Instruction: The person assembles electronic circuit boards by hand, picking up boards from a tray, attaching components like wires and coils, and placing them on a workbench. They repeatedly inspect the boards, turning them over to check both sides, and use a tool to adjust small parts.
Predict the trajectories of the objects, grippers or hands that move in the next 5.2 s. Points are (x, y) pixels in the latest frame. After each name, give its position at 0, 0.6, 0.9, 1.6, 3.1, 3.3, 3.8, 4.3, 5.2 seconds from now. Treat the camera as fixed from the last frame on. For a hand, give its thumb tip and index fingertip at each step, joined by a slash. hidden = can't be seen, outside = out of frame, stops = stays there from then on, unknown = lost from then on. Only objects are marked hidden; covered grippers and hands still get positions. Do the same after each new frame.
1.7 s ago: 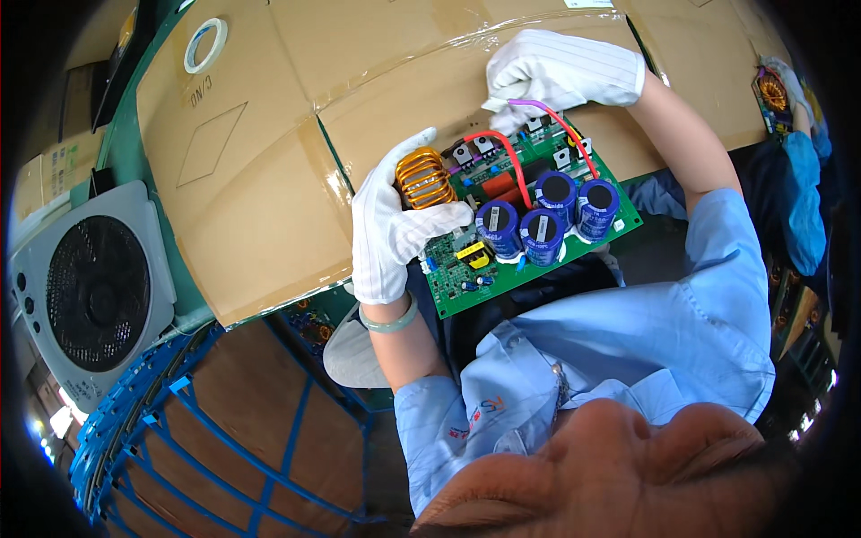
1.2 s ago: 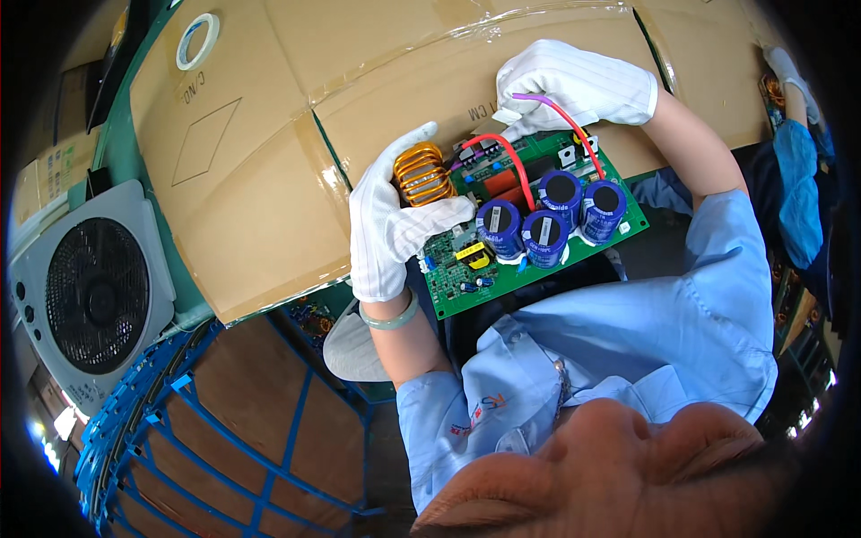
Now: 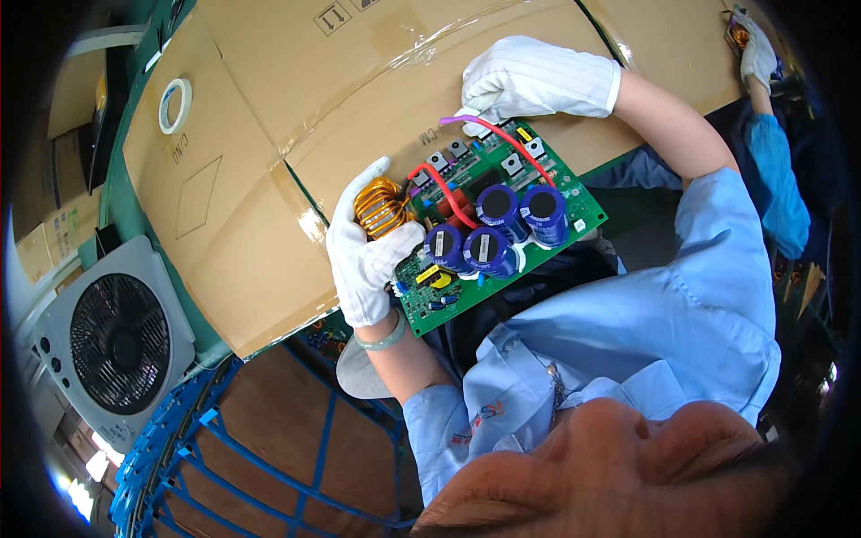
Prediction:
green circuit board with coil and capacitors: (482, 222) (480, 214) (474, 218) (438, 221) (387, 151) (388, 153) (396, 167) (414, 152) (466, 156)
flat metal blade tool: (470, 112) (479, 79) (486, 107) hidden (506, 116) (510, 115) (409, 122) (525, 24) (579, 186)
left hand: (427, 225)/(380, 165) (424, 221)/(377, 163) (422, 221)/(376, 164) (375, 211)/(356, 173) (387, 195)/(314, 183) (391, 205)/(319, 177) (407, 197)/(337, 185) (408, 188)/(341, 167) (497, 227)/(485, 211)
right hand: (477, 128)/(493, 108) (482, 100)/(518, 84) (497, 135)/(534, 108) (490, 179)/(477, 146) (502, 135)/(511, 113) (506, 135)/(516, 112) (407, 147)/(385, 58) (471, 67)/(456, 61) (540, 210)/(545, 125)

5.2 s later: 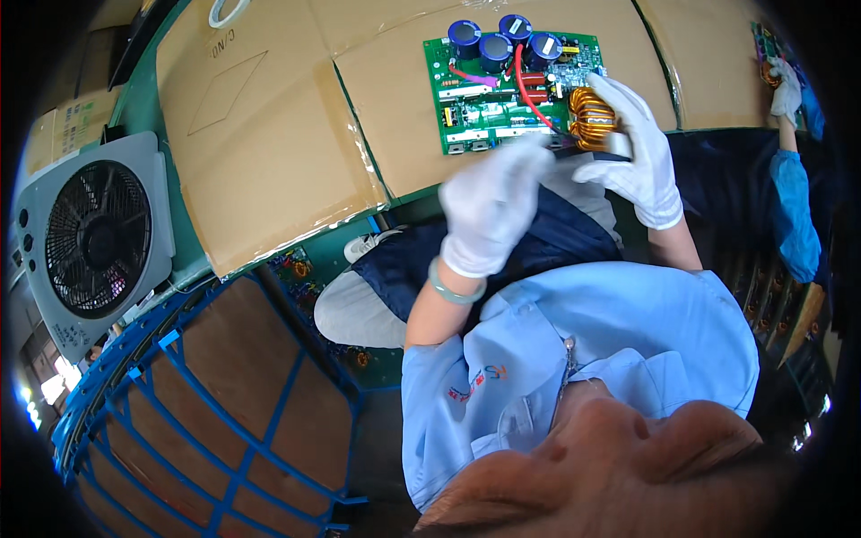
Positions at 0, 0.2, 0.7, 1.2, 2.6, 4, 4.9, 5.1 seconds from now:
green circuit board with coil and capacitors: (518, 91) (515, 91) (545, 100) (538, 92) (542, 94) (535, 99) (565, 93) (563, 92)
flat metal blade tool: (618, 143) (613, 135) (659, 106) (659, 89) (650, 96) (647, 100) (639, 112) (641, 110)
left hand: (535, 162)/(527, 142) (451, 102)/(353, 58) (535, 105)/(504, 28) (482, 55)/(467, 19) (463, 100)/(446, 95) (523, 138)/(439, 32) (583, 152)/(541, 15) (580, 134)/(537, 8)
right hand: (577, 158)/(596, 81) (569, 144)/(578, 74) (609, 141)/(598, 60) (613, 131)/(596, 50) (607, 137)/(595, 56) (604, 143)/(591, 61) (602, 158)/(590, 70) (605, 163)/(588, 67)

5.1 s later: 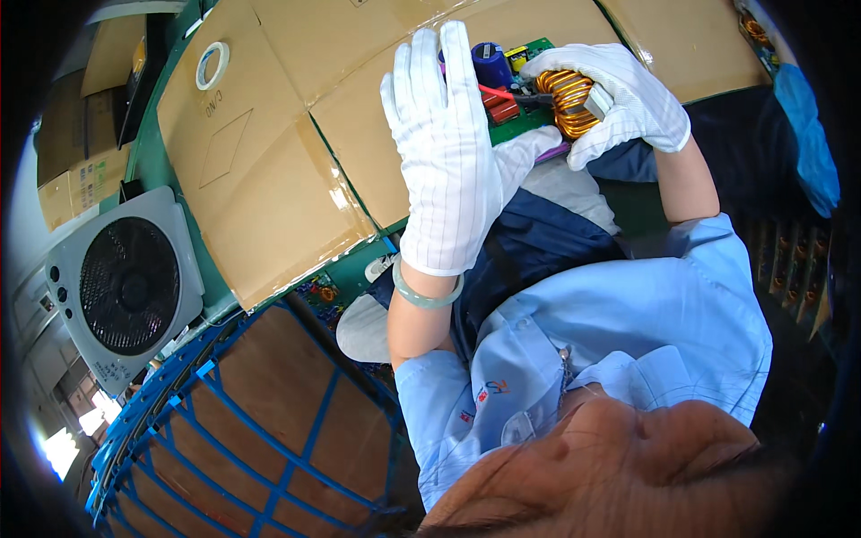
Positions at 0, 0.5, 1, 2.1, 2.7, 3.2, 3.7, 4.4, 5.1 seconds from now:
green circuit board with coil and capacitors: (514, 102) (482, 105) (486, 99) (493, 100) (491, 103) (497, 124) stops
flat metal blade tool: (599, 101) (586, 52) (598, 51) hidden hidden (603, 139) (607, 146) (618, 153) (608, 159)
left hand: (541, 140)/(457, 30) (375, 98)/(320, 75) (371, 131)/(386, 122) (326, 145)/(346, 129) (342, 153)/(359, 139) (376, 179)/(384, 166) (409, 199)/(410, 187) (418, 204)/(420, 195) (417, 207)/(417, 194)
right hand: (571, 165)/(535, 70) (552, 115)/(526, 41) (562, 105)/(534, 39) (564, 99)/(538, 31) (566, 103)/(538, 41) (569, 170)/(552, 103) (580, 171)/(549, 113) (579, 170)/(560, 116) (580, 168)/(557, 120)

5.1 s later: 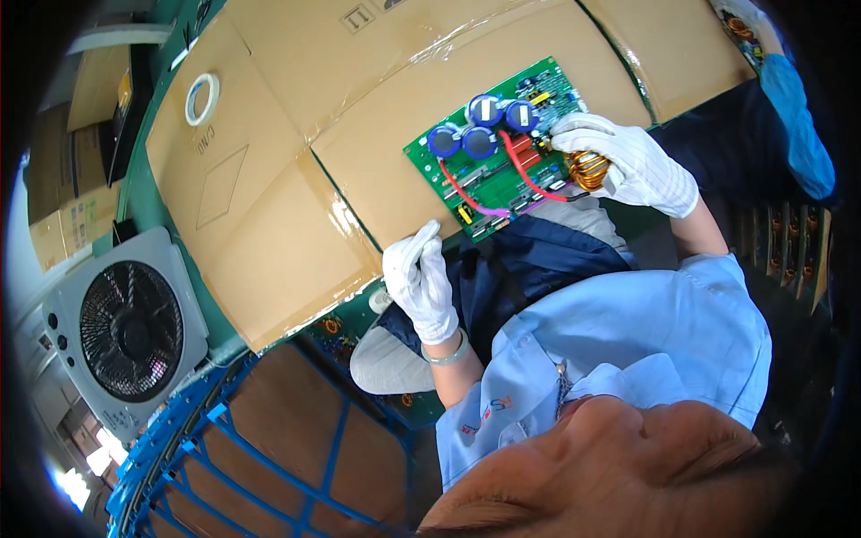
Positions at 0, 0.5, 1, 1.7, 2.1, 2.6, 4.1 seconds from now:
green circuit board with coil and capacitors: (500, 151) (506, 143) (458, 91) (445, 137) stops
flat metal blade tool: (612, 179) (604, 179) (503, 160) (609, 60) (607, 62) stops
left hand: (428, 240)/(427, 226) (425, 235)/(423, 224) (445, 218)/(425, 198) (414, 207)/(400, 177) (420, 210)/(400, 179) (407, 208)/(397, 179) (404, 215)/(396, 183)
right hand: (585, 189)/(562, 145) (589, 179)/(559, 150) (474, 175)/(471, 110) (569, 67)/(544, 52) (565, 70)/(542, 55) (568, 70)/(544, 56) (560, 75)/(542, 73)

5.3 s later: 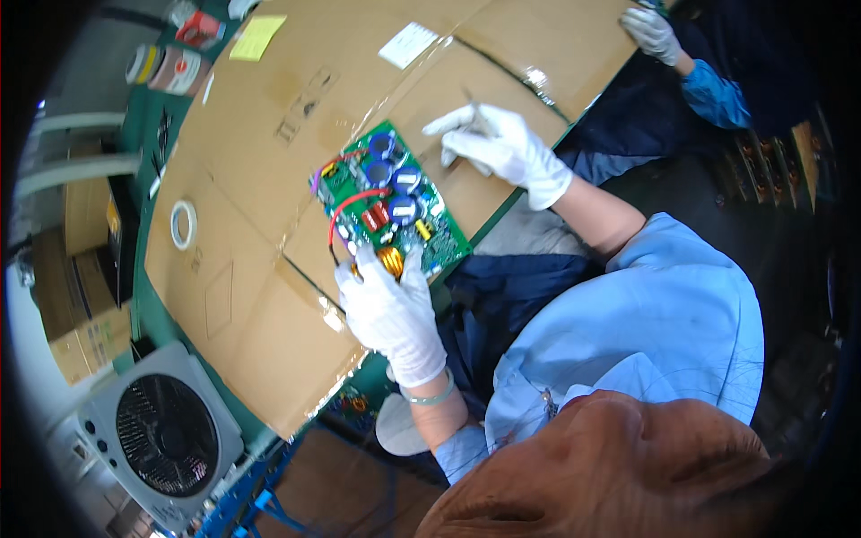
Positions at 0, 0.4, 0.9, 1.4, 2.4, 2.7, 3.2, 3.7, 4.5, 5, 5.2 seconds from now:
green circuit board with coil and capacitors: (387, 208) (386, 204) (312, 475) (484, 414) (492, 397) (494, 421) (490, 435) (472, 456) (461, 463) stops
flat metal blade tool: (475, 112) (471, 112) hidden hidden (361, 293) (339, 341) (327, 245) hidden hidden hidden (433, 137)
left hand: (418, 249)/(363, 245) (398, 244)/(363, 251) (344, 492)/(337, 481) (484, 407)/(493, 406) (497, 385)/(502, 384) (491, 408)/(497, 406) (497, 422)/(505, 427) (484, 453)/(485, 455) (412, 422)/(408, 414) (354, 394)/(346, 387) (374, 326)/(363, 326)
right hand: (450, 138)/(430, 133) (451, 133)/(432, 128) (482, 103)/(465, 91) (407, 130)/(396, 118) (370, 292)/(347, 297) (360, 333)/(308, 347) (330, 223)/(283, 266) (321, 197)/(280, 205) (342, 286)/(305, 279) (407, 224)/(382, 213) (429, 148)/(405, 140)

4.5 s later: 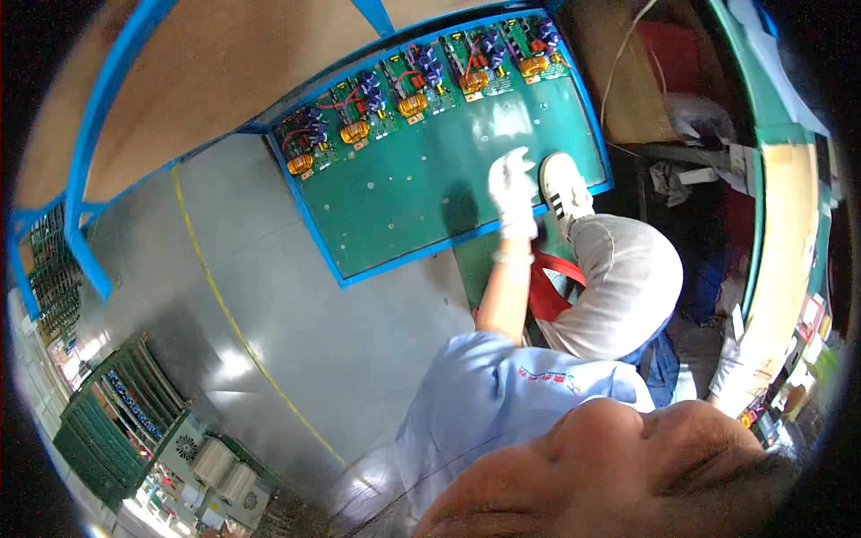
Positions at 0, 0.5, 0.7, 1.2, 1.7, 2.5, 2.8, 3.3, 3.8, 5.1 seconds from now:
flat metal blade tool: hidden hidden (717, 412) (733, 410) (744, 408) (706, 427) (709, 438) stops
green circuit board with coil and capacitors: (747, 453) (747, 453) (747, 453) (749, 425) (757, 416) (758, 438) (757, 454) stops
left hand: (514, 154)/(522, 151) (742, 342)/(744, 333) (731, 371)/(736, 366) (721, 357)/(741, 345) (719, 356)/(742, 344) (729, 372)/(766, 348) (715, 396)/(750, 381) (722, 392)/(740, 376) (748, 387)/(746, 363) (734, 366)/(737, 359)
right hand: (740, 345)/(758, 337) (721, 397)/(730, 389) (717, 409)/(725, 402) (736, 415)/(738, 420) (741, 402)/(743, 404) (699, 418)/(726, 404) (699, 432)/(726, 412) (700, 437)/(725, 412) (704, 435)/(724, 405) (708, 438)/(727, 412)

